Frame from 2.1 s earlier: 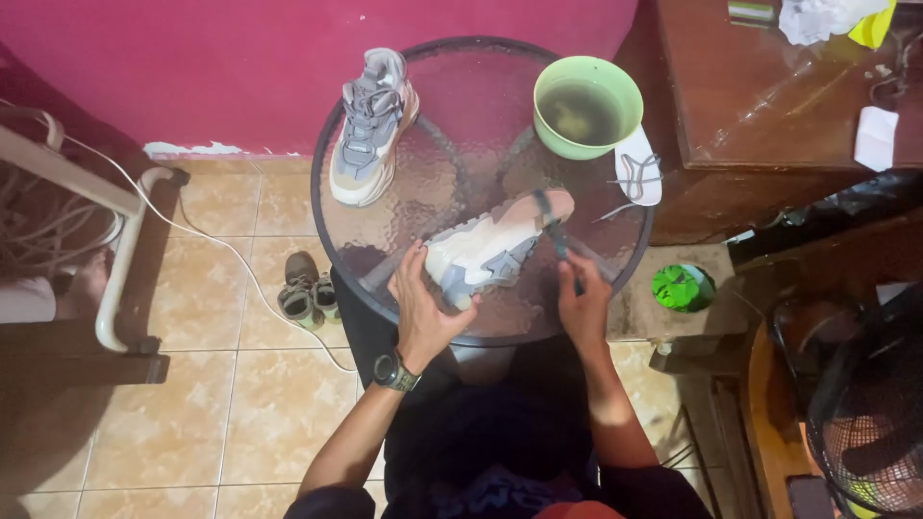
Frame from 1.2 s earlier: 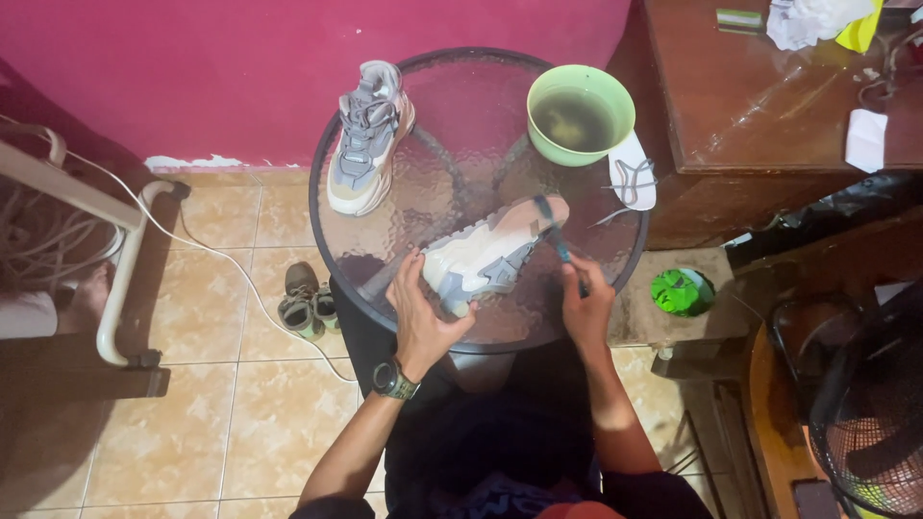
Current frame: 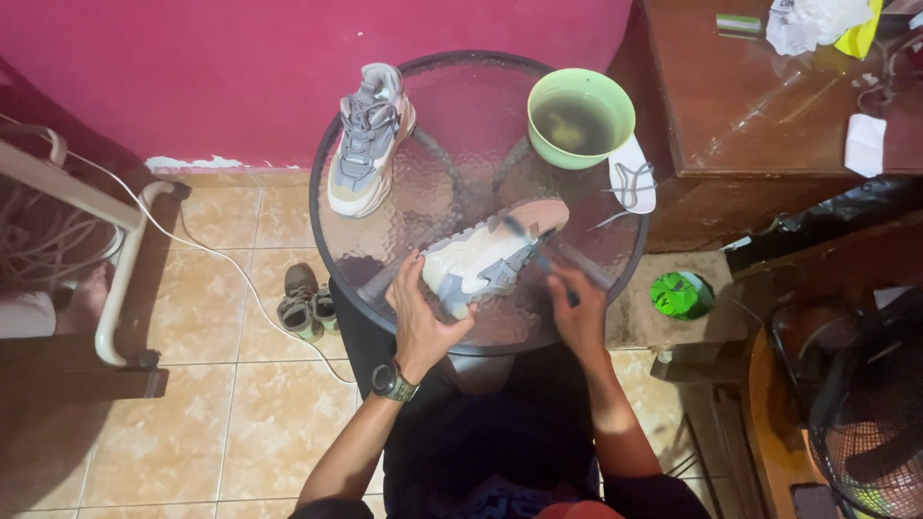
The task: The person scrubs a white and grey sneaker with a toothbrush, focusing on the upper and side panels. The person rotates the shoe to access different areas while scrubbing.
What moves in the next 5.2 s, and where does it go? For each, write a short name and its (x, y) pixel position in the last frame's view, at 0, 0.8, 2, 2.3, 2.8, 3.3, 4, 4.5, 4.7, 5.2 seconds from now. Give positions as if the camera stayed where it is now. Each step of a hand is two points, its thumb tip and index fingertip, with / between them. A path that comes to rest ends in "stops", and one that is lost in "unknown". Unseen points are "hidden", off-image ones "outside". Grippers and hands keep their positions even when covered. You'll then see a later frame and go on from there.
blue toothbrush: (541, 257) (569, 241) (547, 251) (532, 258) (539, 259) (554, 247) (547, 251) (541, 252) (546, 248) (555, 248)
right hand: (552, 278)/(551, 269) (574, 266)/(573, 255) (553, 277)/(554, 264) (542, 280)/(540, 272) (549, 279)/(548, 271) (564, 273)/(562, 261) (560, 275)/(558, 266) (553, 278)/(554, 268) (555, 277)/(556, 268) (563, 272)/(562, 265)

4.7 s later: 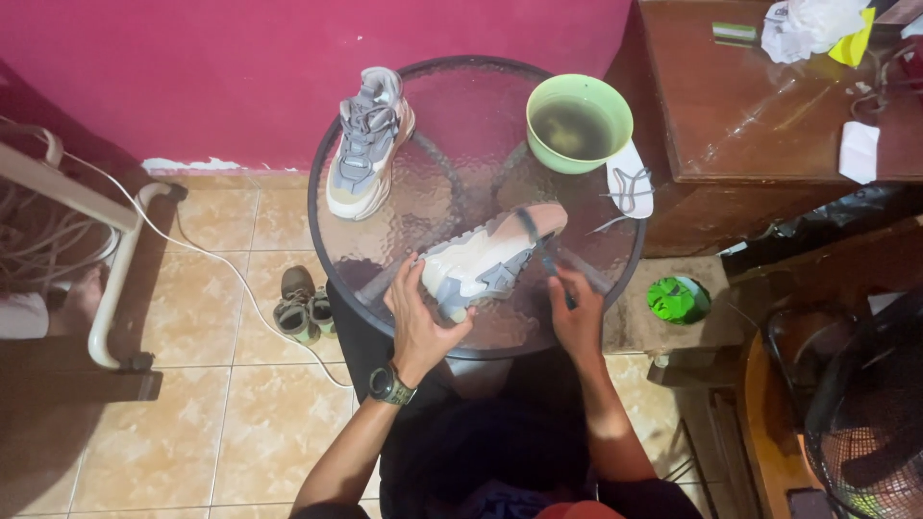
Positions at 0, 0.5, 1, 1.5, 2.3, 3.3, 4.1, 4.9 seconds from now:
blue toothbrush: (544, 252) (552, 252) (535, 264) (531, 267) (577, 239) (523, 257) (456, 295) (505, 270)
left hand: (474, 313)/(423, 262) (475, 312)/(426, 262) (474, 312)/(425, 263) (474, 311)/(425, 262) (471, 313)/(419, 261) (474, 311)/(416, 255) (470, 316)/(394, 262) (471, 314)/(408, 260)
right hand: (553, 281)/(553, 272) (561, 276)/(559, 269) (546, 285)/(546, 277) (542, 287)/(543, 279) (583, 266)/(581, 255) (535, 284)/(536, 282) (485, 318)/(482, 313) (536, 283)/(544, 289)

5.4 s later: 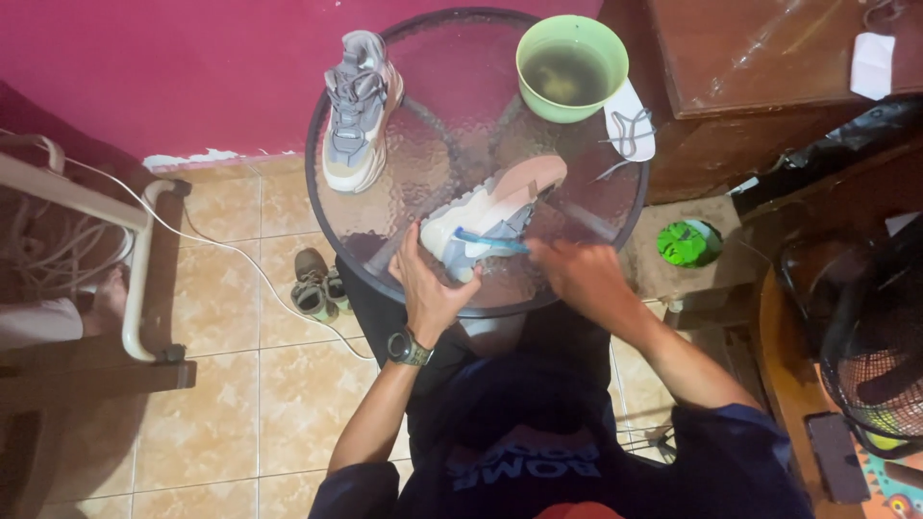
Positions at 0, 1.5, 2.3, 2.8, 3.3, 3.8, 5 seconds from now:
blue toothbrush: (498, 244) (552, 206) (569, 195) (574, 192) (566, 191) (556, 198) (577, 196)
right hand: (540, 260)/(536, 259) (572, 230)/(569, 235) (585, 220)/(584, 216) (586, 216)/(586, 212) (578, 216)/(579, 214) (569, 227)/(571, 219) (586, 211)/(584, 226)

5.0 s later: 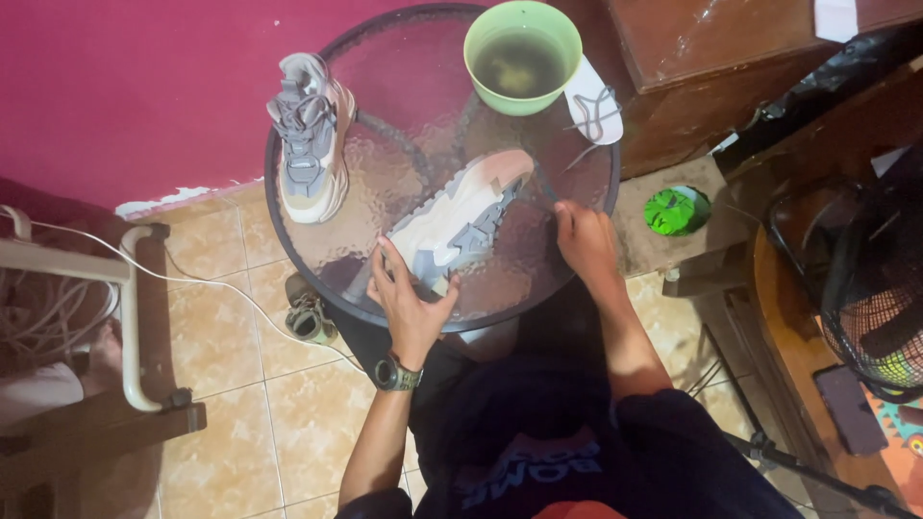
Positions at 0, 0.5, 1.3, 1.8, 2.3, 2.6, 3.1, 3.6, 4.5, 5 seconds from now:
white and grey sneaker: (459, 218) (457, 219) (450, 207) (441, 192) (436, 183) (433, 178) (427, 179) (425, 174) (428, 180) (427, 184)
blue toothbrush: (548, 189) (538, 188) (528, 177) (531, 181) (513, 170) (502, 188) (504, 185) (496, 180) (497, 186) (498, 206)
left hand: (456, 281)/(381, 235) (456, 280)/(381, 235) (447, 275)/(366, 236) (414, 243)/(361, 214) (394, 215)/(371, 190) (379, 203)/(367, 181) (431, 213)/(366, 183) (425, 209)/(368, 188) (424, 221)/(377, 187) (417, 224)/(368, 184)
right hand: (560, 203)/(560, 218) (549, 217)/(550, 212) (533, 211)/(533, 197) (536, 216)/(534, 202) (516, 202)/(514, 186) (505, 226)/(507, 212) (503, 218)/(504, 206) (496, 209)/(492, 198) (491, 218)/(493, 202) (491, 243)/(496, 231)

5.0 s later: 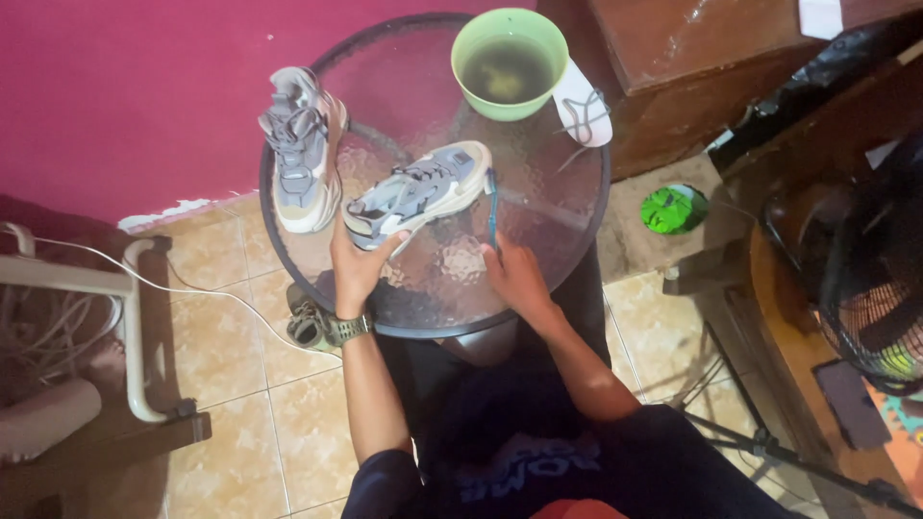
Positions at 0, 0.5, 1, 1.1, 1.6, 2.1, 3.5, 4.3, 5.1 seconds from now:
blue toothbrush: (492, 212) (494, 206) (484, 209) (489, 196) (454, 243) (448, 241) (463, 232) (461, 226) (445, 240)
left hand: (411, 234)/(361, 195) (407, 230)/(356, 190) (414, 243)/(364, 204) (414, 241)/(365, 205) (418, 250)/(369, 213) (375, 218)/(370, 214) (375, 215)/(372, 218) (376, 216)/(372, 211) (374, 217)/(367, 207)
right hand: (486, 249)/(490, 237) (489, 244)/(489, 224) (478, 250)/(482, 226) (479, 236)/(485, 215) (460, 284)/(461, 258) (482, 249)/(472, 238) (489, 241)/(484, 232) (490, 238)/(482, 228) (478, 248)/(467, 238)

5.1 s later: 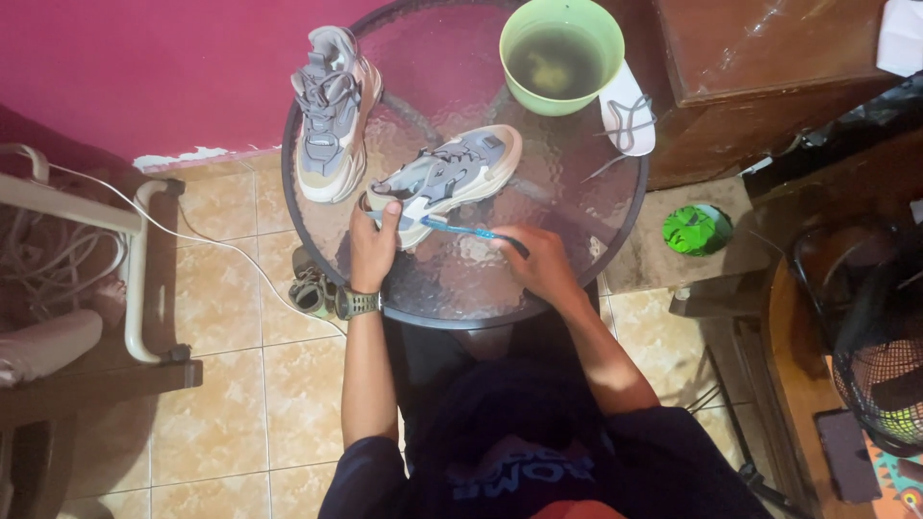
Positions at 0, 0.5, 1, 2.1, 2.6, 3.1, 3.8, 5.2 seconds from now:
blue toothbrush: (466, 231) (465, 226) (459, 229) (453, 231) (454, 237) (445, 246) (445, 247) (463, 230)
left hand: (398, 198)/(391, 185) (398, 197)/(394, 192) (396, 200)/(392, 205) (396, 201)/(391, 208) (365, 199)/(390, 206) stops
right hand: (498, 244)/(488, 232) (495, 242)/(486, 232) (490, 245)/(482, 232) (488, 245)/(482, 232) (486, 250)/(479, 240) (480, 253)/(473, 246) (477, 251)/(473, 242) (492, 236)/(489, 226)

